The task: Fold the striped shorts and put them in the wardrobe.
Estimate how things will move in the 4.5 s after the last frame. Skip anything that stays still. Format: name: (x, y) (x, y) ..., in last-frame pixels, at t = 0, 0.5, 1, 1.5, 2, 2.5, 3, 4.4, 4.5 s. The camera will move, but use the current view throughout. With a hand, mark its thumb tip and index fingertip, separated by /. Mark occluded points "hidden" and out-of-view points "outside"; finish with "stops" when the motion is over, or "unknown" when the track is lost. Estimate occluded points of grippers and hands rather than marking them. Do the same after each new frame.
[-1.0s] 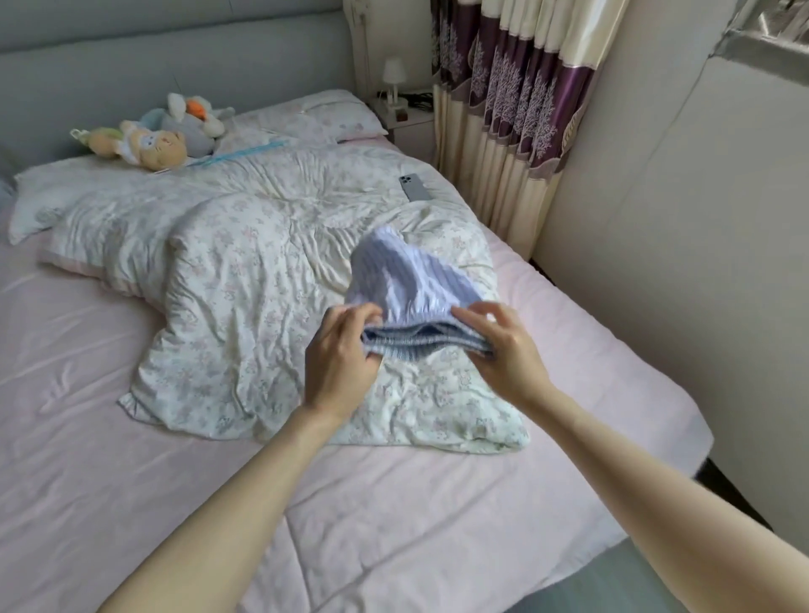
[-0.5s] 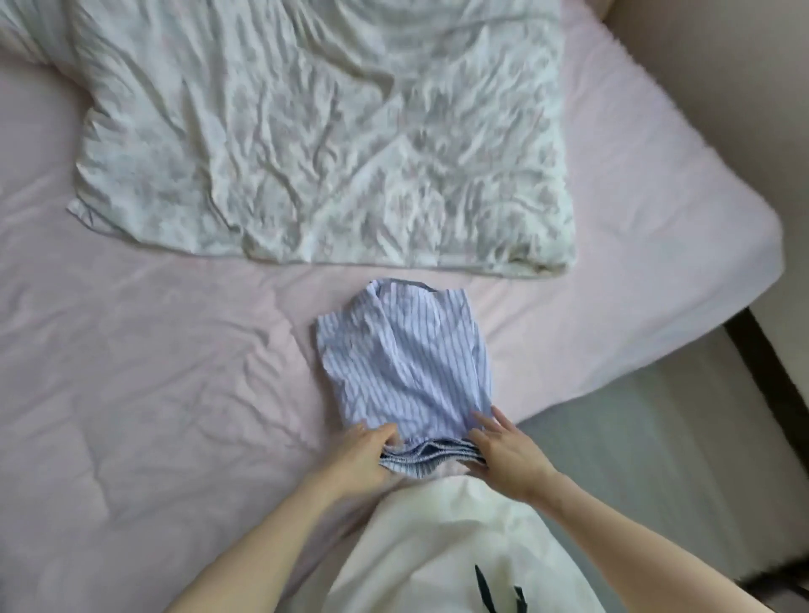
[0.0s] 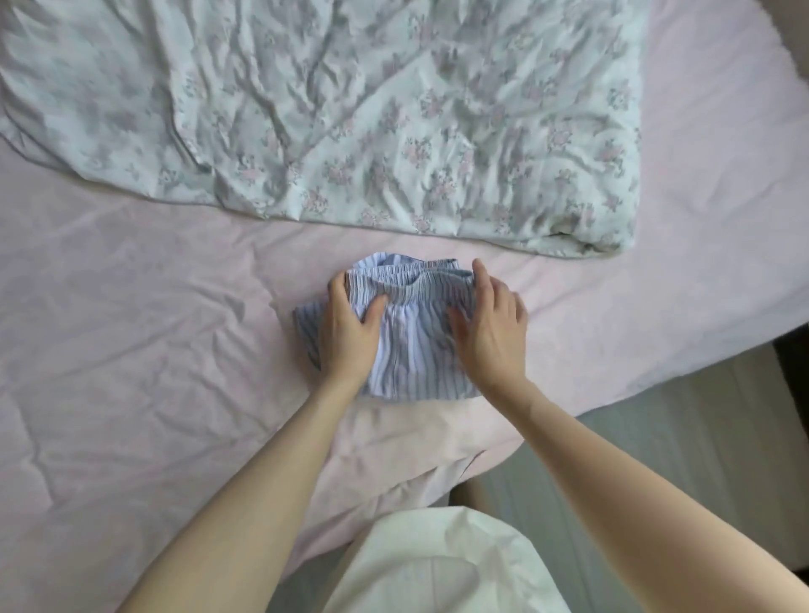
blue striped shorts: (411, 335) (410, 334) (411, 332) (215, 407) outside hidden hidden hidden hidden
left hand: (381, 296)/(349, 271) (396, 331)/(361, 293) (377, 321)/(364, 329) (133, 471)/(89, 432) unknown
right hand: (457, 310)/(476, 264) (427, 350)/(429, 313) (440, 322)/(446, 322) (208, 428)/(189, 399) unknown

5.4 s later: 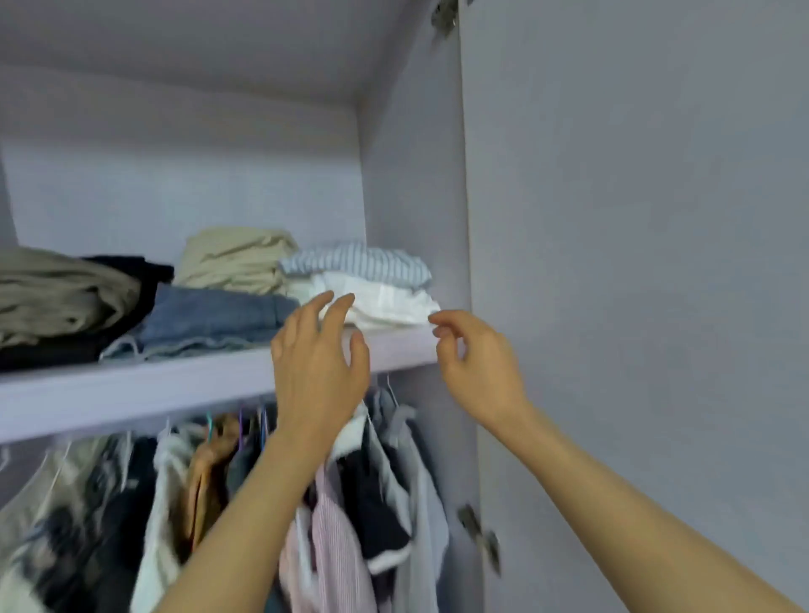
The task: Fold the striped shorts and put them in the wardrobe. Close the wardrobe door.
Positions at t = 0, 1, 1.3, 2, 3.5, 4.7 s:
plain pale wardrobe door: (651, 291) (542, 585) (352, 453) (357, 347) stops
left hand: (353, 338)/(346, 300) outside outside (174, 493)/(212, 414) unknown
right hand: (446, 330)/(428, 316) outside outside/(213, 534) (242, 534)/(222, 478) unknown

